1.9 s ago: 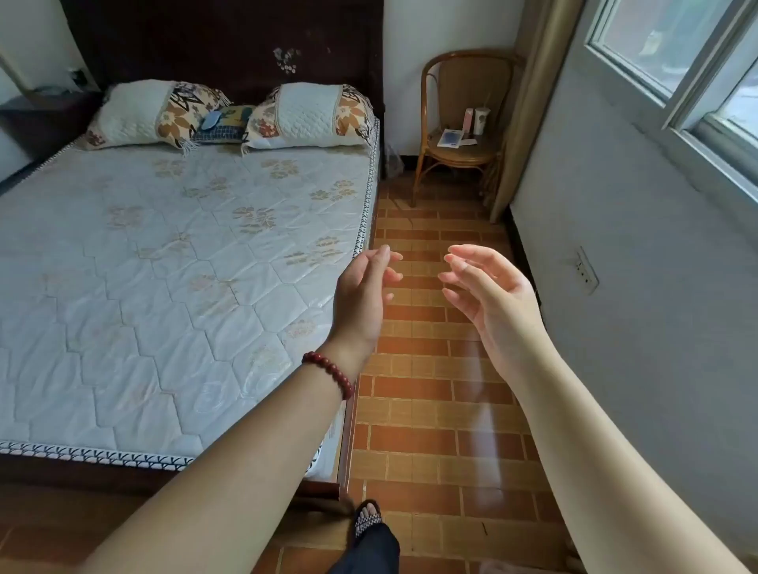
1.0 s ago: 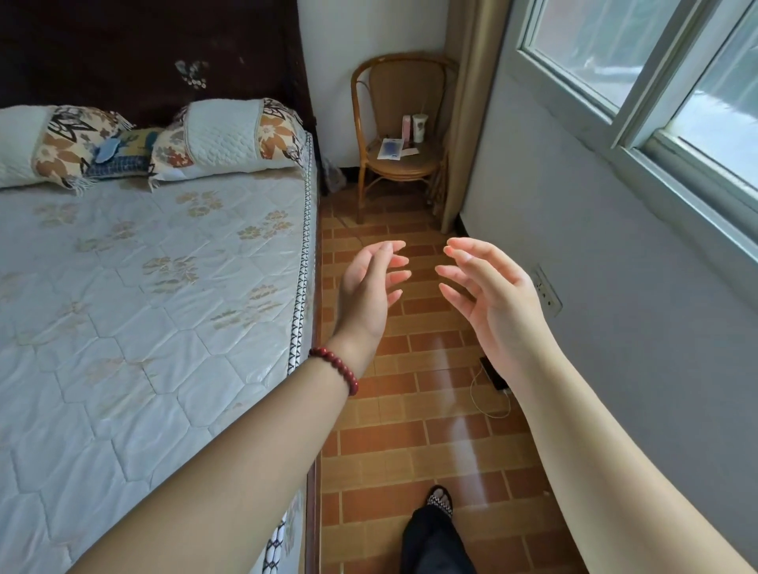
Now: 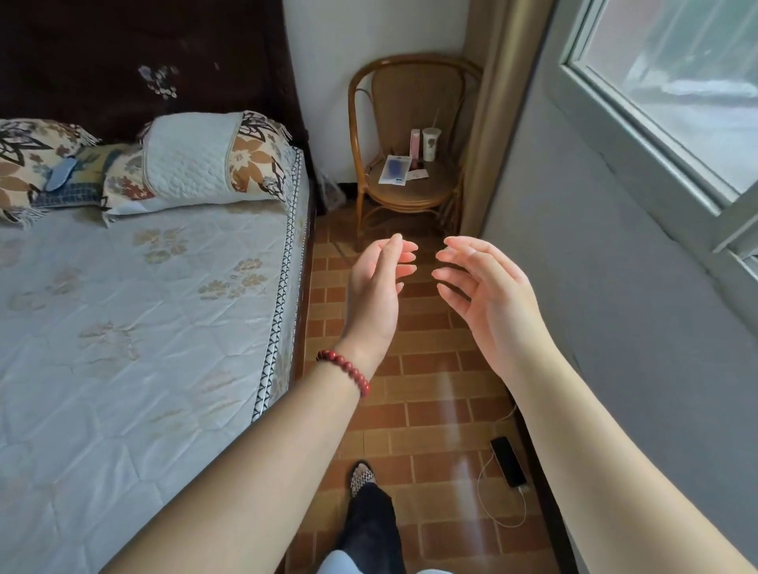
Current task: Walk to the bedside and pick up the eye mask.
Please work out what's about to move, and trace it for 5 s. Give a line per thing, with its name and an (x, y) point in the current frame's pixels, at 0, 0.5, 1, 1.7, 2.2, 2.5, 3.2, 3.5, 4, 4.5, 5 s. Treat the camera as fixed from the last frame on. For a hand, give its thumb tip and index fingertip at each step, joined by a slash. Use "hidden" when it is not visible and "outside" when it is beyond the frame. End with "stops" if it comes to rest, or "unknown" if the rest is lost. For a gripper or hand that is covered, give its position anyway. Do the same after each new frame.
left hand: (399, 234)/(423, 250) (346, 124)/(364, 137) (358, 59)/(372, 69) (356, 18)/(366, 25) outside outside outside outside outside outside outside
right hand: (457, 248)/(440, 240) (385, 130)/(373, 125) (387, 62)/(378, 59) (377, 15)/(369, 15) outside outside outside (218, 0)/outside outside outside outside

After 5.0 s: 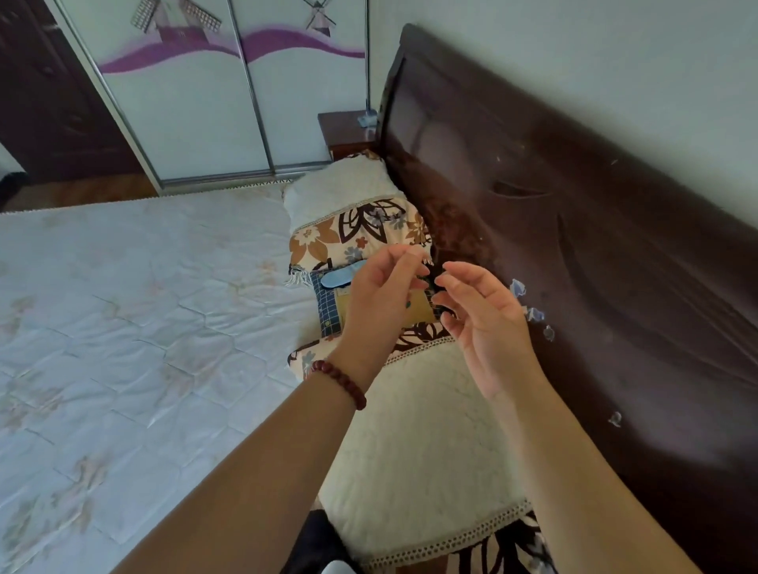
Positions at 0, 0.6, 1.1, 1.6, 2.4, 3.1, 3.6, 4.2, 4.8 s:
light blue eye mask with black strap: (345, 275) (345, 275) (345, 275) (345, 275) (345, 275) (345, 275) (350, 274) (384, 246) (516, 301)
left hand: (418, 244)/(429, 257) (366, 211)/(369, 213) (352, 221)/(353, 223) (340, 239)/(342, 235) (350, 270)/(347, 258) (352, 289)/(353, 276) (346, 280)/(347, 267) (382, 257)/(386, 244) (504, 261)/(533, 238)
right hand: (441, 277)/(438, 268) (367, 221)/(364, 216) (353, 227)/(353, 223) (350, 243)/(351, 240) (356, 269)/(358, 267) (353, 278)/(353, 277) (355, 277)/(355, 274) (389, 258)/(392, 248) (528, 288)/(535, 270)

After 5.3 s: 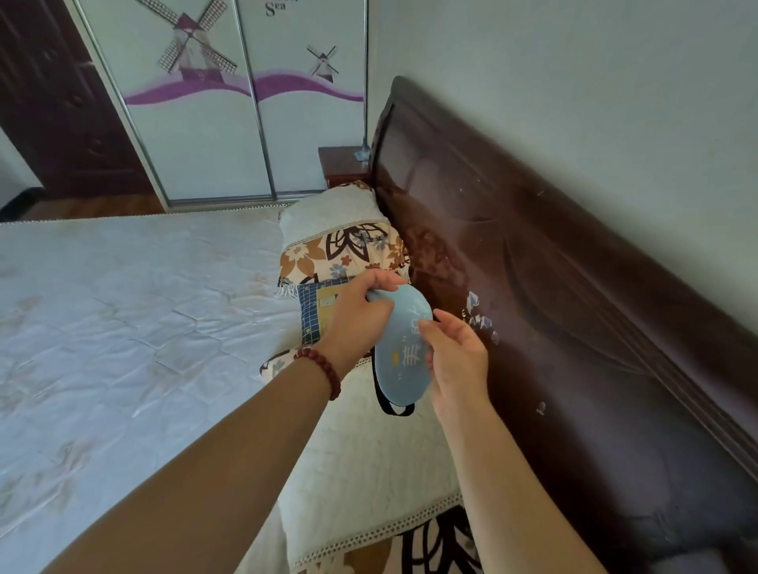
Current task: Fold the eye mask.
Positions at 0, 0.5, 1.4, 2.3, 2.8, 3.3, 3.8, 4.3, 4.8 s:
light blue eye mask with black strap: (400, 344) (310, 388) (367, 444) (383, 445) (366, 441) (379, 425) (390, 444) (391, 439) (394, 446)
left hand: (378, 306)/(403, 289) (286, 352)/(305, 328) (350, 431)/(353, 403) (382, 438)/(370, 426) (370, 433)/(359, 417) (365, 424)/(350, 406) (376, 437)/(360, 426) (372, 428)/(360, 423) (375, 426)/(360, 415)
right hand: (417, 320)/(430, 312) (326, 360)/(324, 364) (375, 425)/(374, 426) (391, 436)/(397, 430) (375, 452)/(368, 413) (385, 427)/(385, 423) (397, 448)/(405, 445) (394, 446)/(412, 426) (405, 428)/(400, 430)

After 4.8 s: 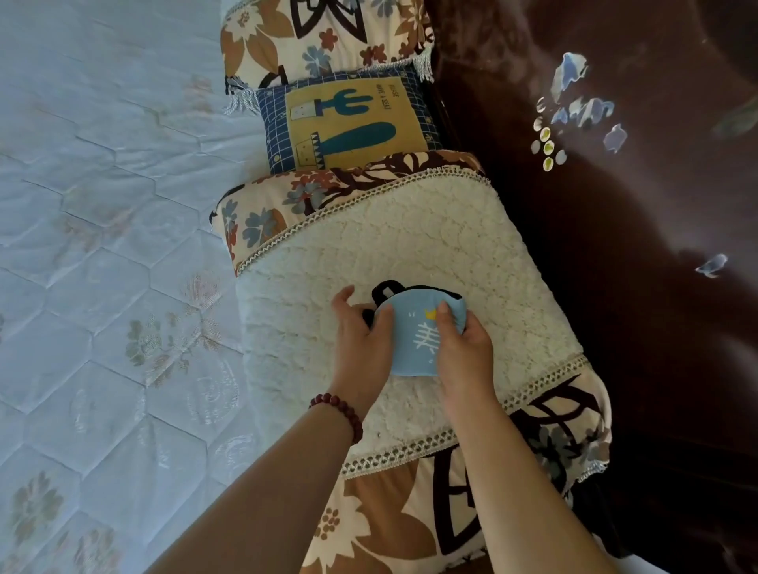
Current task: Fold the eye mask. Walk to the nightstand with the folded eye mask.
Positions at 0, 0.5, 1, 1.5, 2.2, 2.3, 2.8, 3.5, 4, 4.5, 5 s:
light blue eye mask with black strap: (418, 331) (417, 337) (423, 338) (426, 340) (443, 340) (432, 345) (152, 567) hidden hidden hidden hidden
left hand: (386, 301)/(359, 283) (404, 295)/(393, 297) (408, 286)/(393, 315) (403, 282)/(386, 294) (424, 319)/(423, 303) (399, 314)/(402, 308) unknown
right hand: (437, 303)/(428, 305) (450, 295)/(429, 309) (465, 301)/(439, 317) (446, 301)/(429, 324) (498, 287)/(445, 296) (484, 285)/(434, 295) (223, 438)/(181, 413) unknown

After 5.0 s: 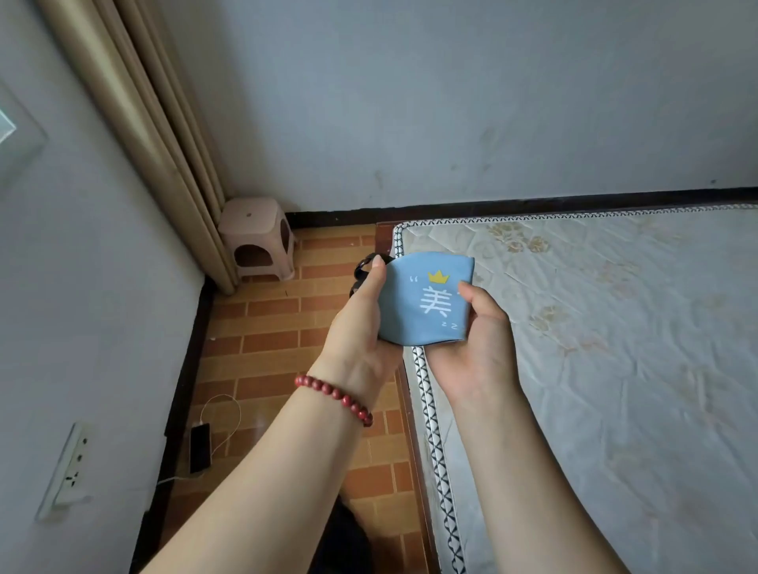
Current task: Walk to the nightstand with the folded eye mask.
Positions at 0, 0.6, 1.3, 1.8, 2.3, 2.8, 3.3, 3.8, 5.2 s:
light blue eye mask with black strap: (425, 298) (341, 161) (324, 77) (300, 41) (316, 23) (369, 4) outside (458, 18) (637, 18)
left hand: (390, 258)/(408, 271) (308, 118)/(333, 142) (302, 52)/(311, 67) (283, 19)/(293, 34) (303, 3)/(306, 6) outside outside outside/(465, 10) (641, 12)/(642, 11)
right hand: (448, 285)/(436, 272) (356, 147)/(348, 148) (333, 69)/(327, 64) (308, 33)/(301, 31) (327, 18)/(323, 26) (381, 1)/outside outside (465, 10)/(469, 15) (648, 15)/(651, 7)

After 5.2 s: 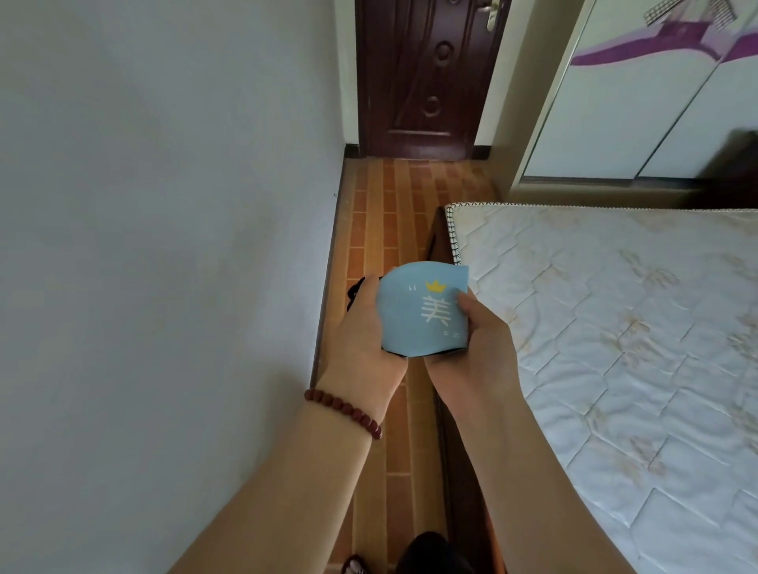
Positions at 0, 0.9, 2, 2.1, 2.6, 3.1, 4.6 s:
light blue eye mask with black strap: (423, 309) (444, 125) (411, 51) (414, 47) (434, 27) (456, 15) (614, 28)
left hand: (389, 278)/(402, 282) (424, 104)/(432, 115) (399, 36)/(406, 43) (403, 32)/(409, 38) (426, 12)/(433, 18) (452, 2)/(456, 4) (620, 13)/(624, 21)
right hand: (447, 291)/(440, 277) (457, 113)/(451, 105) (417, 40)/(414, 42) (416, 35)/(415, 42) (437, 19)/(433, 29) (458, 8)/(454, 16) (621, 21)/(621, 30)

